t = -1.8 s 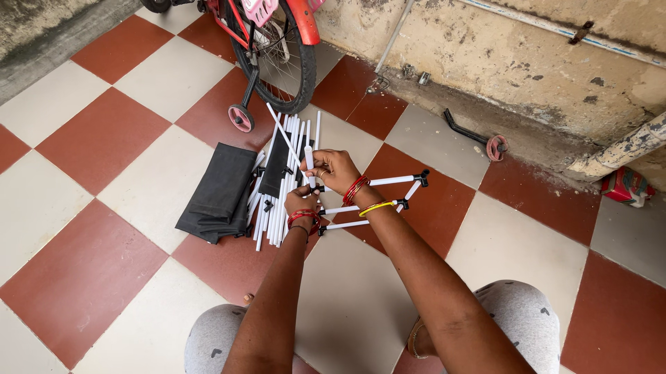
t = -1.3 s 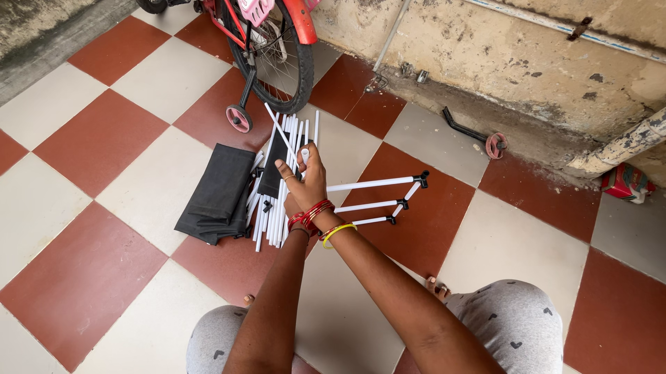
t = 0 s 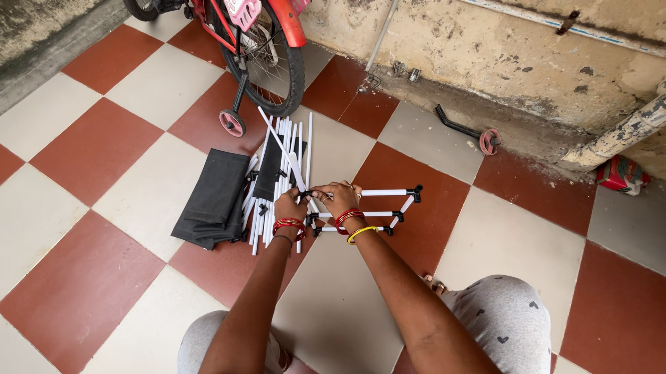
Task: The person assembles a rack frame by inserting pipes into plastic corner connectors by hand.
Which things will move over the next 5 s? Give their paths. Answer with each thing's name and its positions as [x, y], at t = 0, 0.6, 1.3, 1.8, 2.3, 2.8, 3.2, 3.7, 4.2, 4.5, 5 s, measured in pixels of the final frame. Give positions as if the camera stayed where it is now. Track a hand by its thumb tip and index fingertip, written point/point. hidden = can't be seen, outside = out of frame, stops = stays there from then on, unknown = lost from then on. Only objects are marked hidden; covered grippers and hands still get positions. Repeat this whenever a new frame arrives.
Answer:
left hand: [307, 196]/[301, 190] [313, 161]/[301, 167] [318, 167]/[299, 170] [304, 160]/[299, 170] [317, 173]/[294, 172] [306, 162]/[301, 174] [308, 181]/[293, 175] [314, 159]/[302, 171] [309, 177]/[295, 178] [314, 181]/[298, 180] [305, 197]/[309, 185]

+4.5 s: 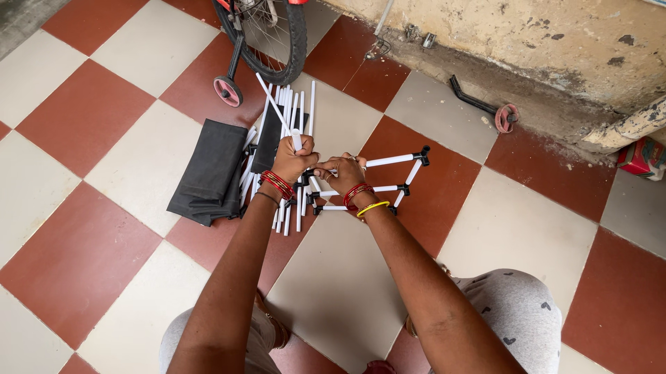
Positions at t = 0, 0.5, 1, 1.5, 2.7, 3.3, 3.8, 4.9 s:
short white pipe: [299, 145] [300, 151] [300, 155] [302, 153] [338, 140] [357, 136] [363, 138] [354, 129]
left hand: [316, 159]/[298, 158] [306, 176]/[311, 163] [303, 176]/[309, 166] [301, 175]/[308, 164] [273, 221]/[272, 219] [247, 238]/[244, 229] [255, 241]/[246, 239] [250, 231]/[245, 231]
right hand: [315, 175]/[317, 174] [313, 174]/[315, 173] [312, 178]/[314, 174] [315, 218]/[320, 190] [323, 229]/[312, 189] [322, 226]/[314, 188] [323, 227]/[315, 189] [324, 224]/[312, 183]

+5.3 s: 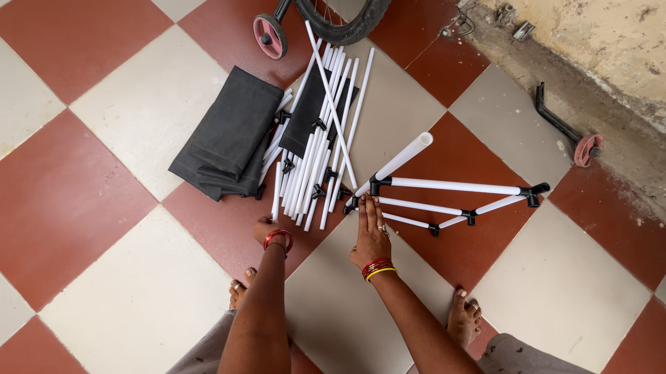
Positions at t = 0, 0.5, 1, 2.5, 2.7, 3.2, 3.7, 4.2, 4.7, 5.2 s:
white pipe rack frame with black joints: [416, 205] [416, 206] [414, 207] [391, 203] [399, 209] [410, 210] [409, 210] [405, 205] [438, 233] [423, 226]
short white pipe: [404, 157] [378, 157] [360, 163] [338, 135] [334, 137] [334, 143] [332, 144] [329, 139] [357, 169] [346, 166]
short white pipe: [277, 193] [323, 225] [348, 229] [436, 222] [462, 204] [580, 174] [563, 174] [551, 177] [546, 179] [539, 184]
left hand: [276, 220]/[272, 215] [317, 241]/[317, 233] [328, 253]/[333, 238] [352, 162]/[345, 160] [353, 169]/[345, 166] [355, 170]/[347, 171] [354, 172]/[347, 173] [350, 166]/[342, 169] [412, 215]/[388, 209] [477, 228]/[487, 187]
right hand: [367, 246]/[363, 196] [346, 236]/[363, 194] [345, 222]/[358, 196] [423, 239]/[423, 233] [451, 225]/[454, 221] [550, 187]/[549, 183] [539, 188]/[541, 182] [532, 191]/[532, 184] [527, 196]/[528, 190] [520, 200]/[523, 192]

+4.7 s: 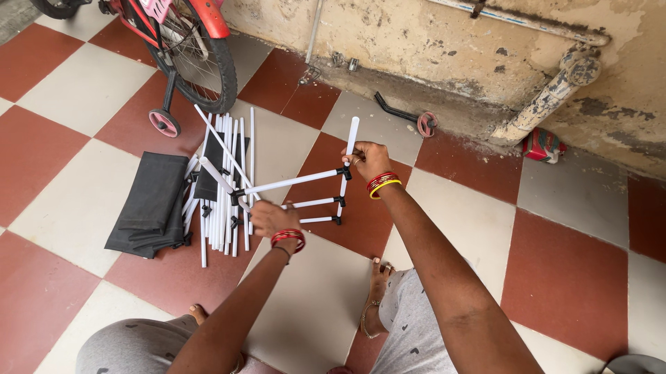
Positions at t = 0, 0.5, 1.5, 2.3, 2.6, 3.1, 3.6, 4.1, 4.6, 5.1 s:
white pipe rack frame with black joints: [300, 205] [292, 205] [287, 206] stops
short white pipe: [216, 176] [211, 177] [210, 181] [216, 201] [218, 205] [212, 200] [214, 200] [213, 201] [221, 216] [221, 215]
left hand: [289, 203]/[267, 204] [338, 196]/[329, 163] [339, 202]/[328, 169] [337, 174]/[332, 178] [339, 173]/[335, 180] [334, 169]/[331, 175] [336, 170]/[332, 177] [335, 170]/[332, 176] [340, 184]/[335, 181] [338, 174]/[335, 179]
right hand: [345, 156]/[345, 152] [342, 161]/[342, 155] [340, 150]/[343, 143] [340, 127]/[343, 143] [344, 136]/[344, 145] [325, 125]/[333, 142] [340, 129]/[338, 138] [324, 128]/[331, 144] [343, 134]/[339, 143] [328, 139]/[344, 155]

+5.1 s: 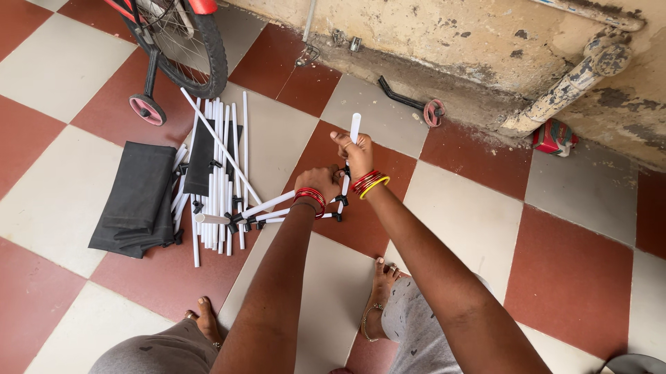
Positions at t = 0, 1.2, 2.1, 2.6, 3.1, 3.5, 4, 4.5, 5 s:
short white pipe: [212, 219] [207, 221] [212, 208] [215, 201] [206, 163] [206, 153] [207, 141] [209, 156] [216, 149]
short white pipe: [353, 137] [351, 143] [352, 139] [358, 139] [359, 140] [360, 140] [362, 146] [362, 141] [367, 136]
left hand: [339, 173]/[335, 177] [337, 178]/[329, 180] [234, 231]/[207, 231] [236, 213]/[233, 207] [230, 184]/[221, 188] [229, 176]/[222, 180] [229, 168]/[224, 173] [232, 179]/[223, 182] [234, 176]/[225, 178]
right hand: [330, 137]/[347, 155] [338, 167]/[339, 160] [341, 164]/[342, 165] [344, 164]/[344, 166] [344, 166]/[345, 166] [345, 166]/[345, 166] [348, 169]/[349, 167] [346, 168]/[348, 165] [304, 196]/[315, 192]

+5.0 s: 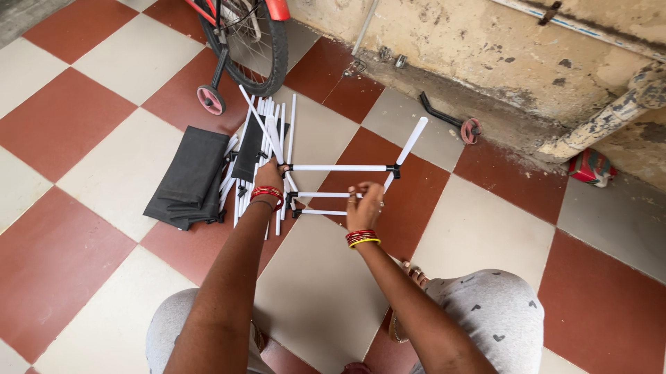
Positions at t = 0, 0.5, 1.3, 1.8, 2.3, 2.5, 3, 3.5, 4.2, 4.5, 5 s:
short white pipe: [275, 139] [279, 138] [286, 141] [293, 140] [294, 142] [293, 142] [290, 144] [281, 133] [273, 134] [272, 139] [274, 140]
short white pipe: [412, 141] [414, 139] [419, 139] [428, 133] [436, 130] [436, 128] [434, 134] [418, 130] [402, 133] stops
black plastic corner connector: hidden hidden hidden [261, 208] [262, 208] [263, 209] [267, 200] [271, 191] [276, 199] [281, 192] [278, 180]
left hand: [287, 165]/[278, 166] [287, 164]/[280, 166] [259, 210]/[263, 202] [266, 216]/[267, 213] [266, 224]/[269, 219] [268, 224]/[267, 218] [265, 222]/[269, 220] [271, 199]/[263, 195] [276, 193]/[267, 182] [278, 196]/[269, 180] [277, 174]/[272, 157]
right hand: [352, 186]/[362, 185] [294, 197]/[295, 159] [302, 194]/[293, 163] [298, 190]/[294, 162] [299, 185]/[294, 160] [300, 185]/[295, 160] [299, 185]/[295, 159] [301, 198]/[295, 155] [285, 208]/[288, 158] [282, 197]/[274, 169] [286, 198]/[277, 176]

